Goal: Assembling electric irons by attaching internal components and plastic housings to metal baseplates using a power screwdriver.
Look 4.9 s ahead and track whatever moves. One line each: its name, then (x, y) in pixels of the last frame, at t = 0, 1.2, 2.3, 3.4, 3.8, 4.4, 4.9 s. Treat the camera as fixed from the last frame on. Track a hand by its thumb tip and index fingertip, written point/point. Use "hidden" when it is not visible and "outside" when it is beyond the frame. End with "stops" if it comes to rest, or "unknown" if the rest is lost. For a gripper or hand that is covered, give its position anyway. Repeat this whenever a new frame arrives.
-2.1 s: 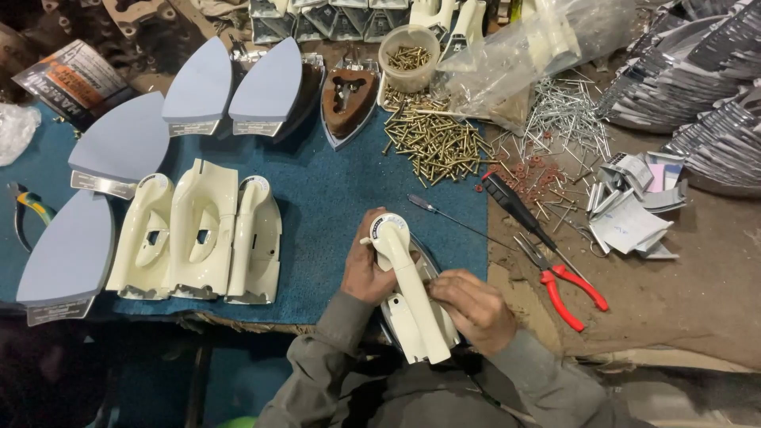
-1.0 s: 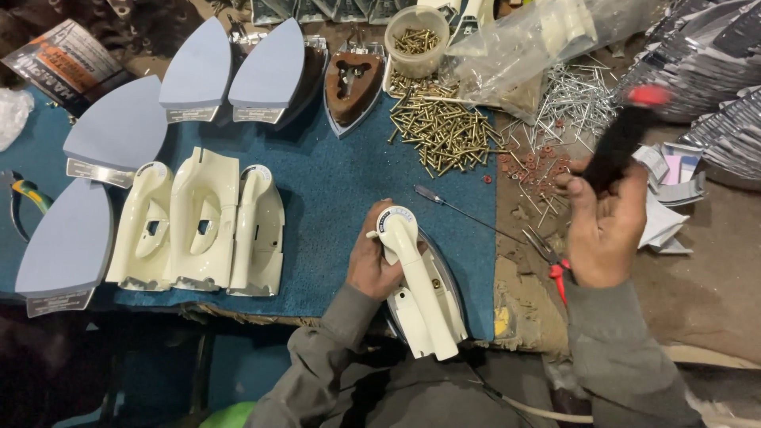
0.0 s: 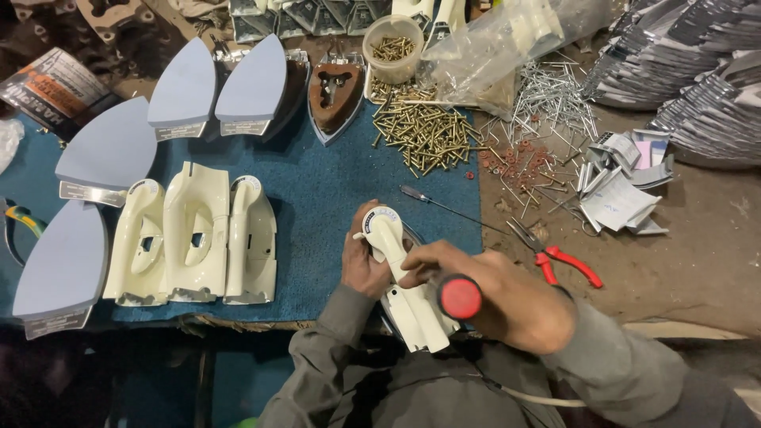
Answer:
black screwdriver with red cap: (454, 295) (481, 293) (472, 267) (501, 219) stops
brass screw: hidden hidden (421, 269) (438, 294) (468, 210) hidden hidden
right hand: (458, 301)/(407, 267) (499, 303)/(446, 318) (483, 267)/(460, 277) (440, 297)/(430, 275) (472, 207)/(460, 200) (432, 168)/(436, 160) (464, 159)/(457, 152)

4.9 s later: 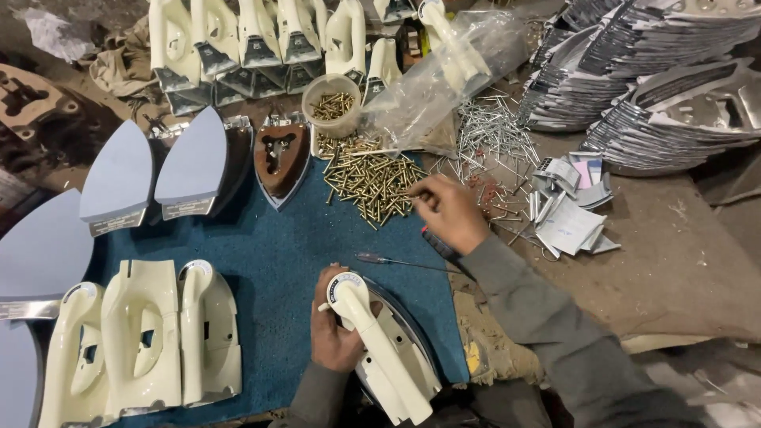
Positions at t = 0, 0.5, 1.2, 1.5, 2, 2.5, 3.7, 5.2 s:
black screwdriver with red cap: (438, 244) (438, 244) (438, 244) (438, 244) (438, 244) (438, 244) (469, 237) (413, 331)
brass screw: (411, 196) (414, 225) (418, 274) (420, 298) (400, 330) (402, 335) (396, 334) (396, 334)
right hand: (417, 203)/(410, 198) (474, 176)/(474, 173) (409, 328)/(401, 319) (424, 298)/(409, 287) (404, 329)/(398, 325) (412, 330)/(400, 323) (483, 244)/(478, 226) (405, 343)/(399, 314)

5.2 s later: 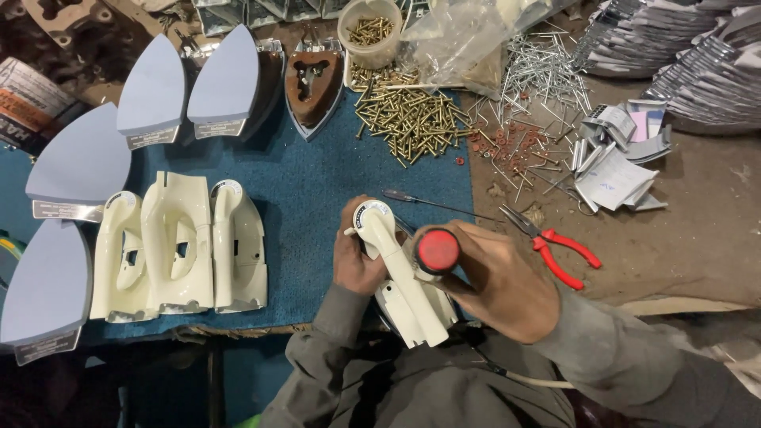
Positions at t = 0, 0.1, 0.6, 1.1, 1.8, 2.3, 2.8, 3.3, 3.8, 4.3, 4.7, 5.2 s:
cream electric iron with metal base: (401, 276) (400, 278) (396, 275) (397, 280) (394, 282) (385, 273) stops
black screwdriver with red cap: (434, 256) (418, 264) (434, 283) (457, 295) (462, 227) (463, 205) (463, 205) (463, 205) (463, 205) (463, 205) (466, 198) (500, 258)
brass screw: hidden hidden hidden hidden hidden hidden hidden (439, 275) (437, 297) (420, 308) (367, 279) (377, 304)
right hand: (422, 272)/(419, 244) (430, 283)/(407, 253) (378, 310)/(364, 291) (421, 324)/(431, 271) (419, 131)/(408, 131) (514, 120)/(514, 118) (507, 110)/(512, 110) (450, 297)/(449, 295) (455, 321)/(444, 310) (423, 310)/(433, 312) (469, 219)/(483, 209) (438, 299)/(449, 261)

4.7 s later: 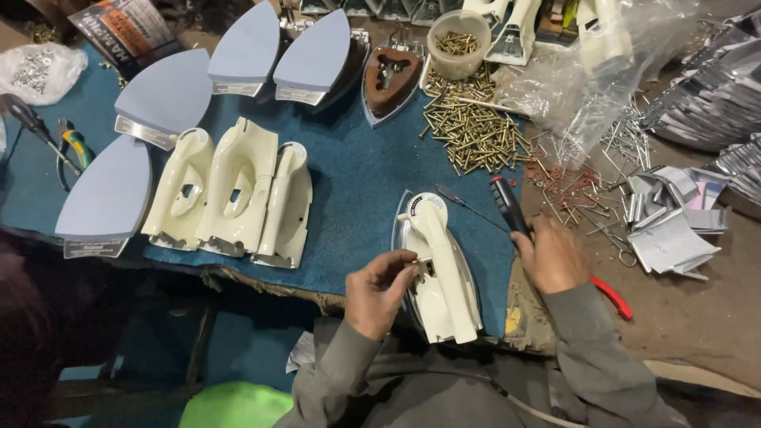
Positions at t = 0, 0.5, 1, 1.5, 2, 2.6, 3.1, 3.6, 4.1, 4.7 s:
cream electric iron with metal base: (438, 269) (438, 269) (438, 269) (438, 269) (432, 268) (429, 266) (433, 264) (432, 265) (415, 224) (422, 226)
black screwdriver with red cap: (516, 218) (586, 257) (509, 278) (494, 255) (443, 265) (467, 273) (475, 274) (476, 290) (437, 286) (451, 297)
brass screw: (417, 263) (426, 287) (432, 283) (422, 276) (419, 280) (421, 279) (416, 274) (422, 275) hidden hidden
left hand: (412, 269)/(410, 255) (420, 288)/(422, 276) (421, 288)/(425, 276) (394, 314)/(376, 307) (419, 289)/(404, 309) (417, 288)/(396, 310) (423, 287)/(425, 299) (425, 288)/(419, 304) (426, 371)/(399, 304) (436, 385)/(420, 318)
right hand: (515, 237)/(530, 232) (511, 283)/(535, 249) (460, 289)/(450, 274) (425, 284)/(449, 231) (414, 278)/(391, 268) (410, 283)/(431, 270) (485, 309)/(440, 289) (482, 306)/(418, 268) (395, 273)/(360, 280) (398, 317)/(341, 307)

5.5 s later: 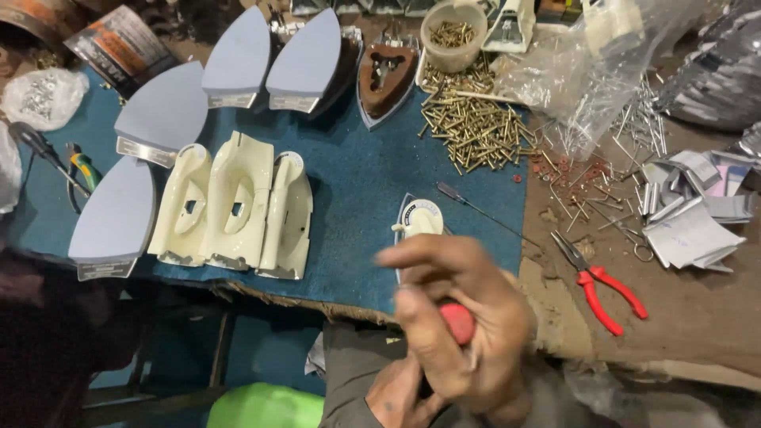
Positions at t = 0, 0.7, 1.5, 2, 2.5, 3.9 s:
cream electric iron with metal base: (421, 226) (437, 271) (451, 286) (437, 300) (506, 256) (526, 249)
black screwdriver with red cap: (453, 321) (611, 275) (575, 212) stops
left hand: (455, 387)/(424, 334) (452, 373)/(403, 306) (424, 301)/(404, 299) (383, 262)/(426, 248) (431, 232)/(462, 207) (484, 232)/(502, 209)
right hand: (403, 297)/(388, 272) (671, 240)/(701, 264) (456, 315)/(460, 257) (493, 206)/(498, 204) (732, 358)/(744, 291) outside

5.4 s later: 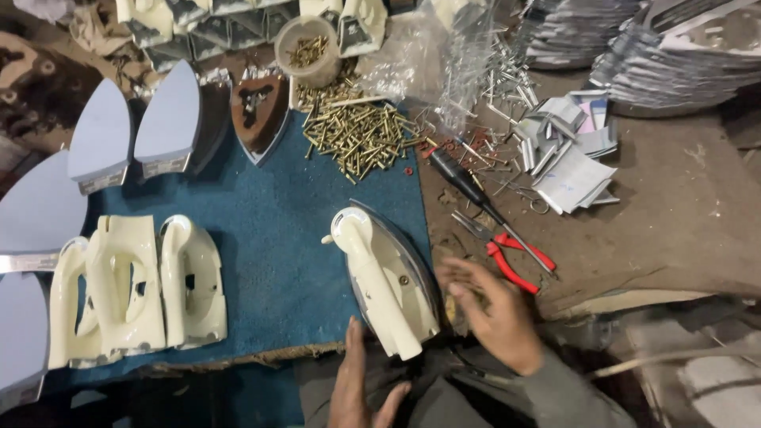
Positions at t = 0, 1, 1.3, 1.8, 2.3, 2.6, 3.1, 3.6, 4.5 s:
cream electric iron with metal base: (383, 279) (385, 273) (386, 272) (383, 273) (387, 275) (388, 275) (403, 270) (402, 274) (398, 263)
black screwdriver with red cap: (471, 190) (502, 145) (459, 255) (387, 253) (388, 265) (432, 281) (450, 275) (425, 280) (404, 271)
brass screw: (403, 281) (403, 281) (388, 289) (390, 289) hidden hidden hidden hidden hidden
left hand: (408, 371)/(354, 313) (427, 344)/(373, 274) (424, 345)/(395, 260) (423, 340)/(387, 257) (425, 338)/(358, 264) (430, 340)/(361, 264) (442, 340)/(376, 268) (432, 345)/(363, 281) (431, 330)/(380, 270)
right hand: (448, 297)/(443, 274) (461, 153)/(460, 129) (522, 230)/(443, 233) (354, 291)/(353, 281) (366, 298)/(323, 281) (458, 375)/(370, 359) (400, 320)/(362, 282) (482, 275)/(481, 216) (447, 288)/(454, 263)

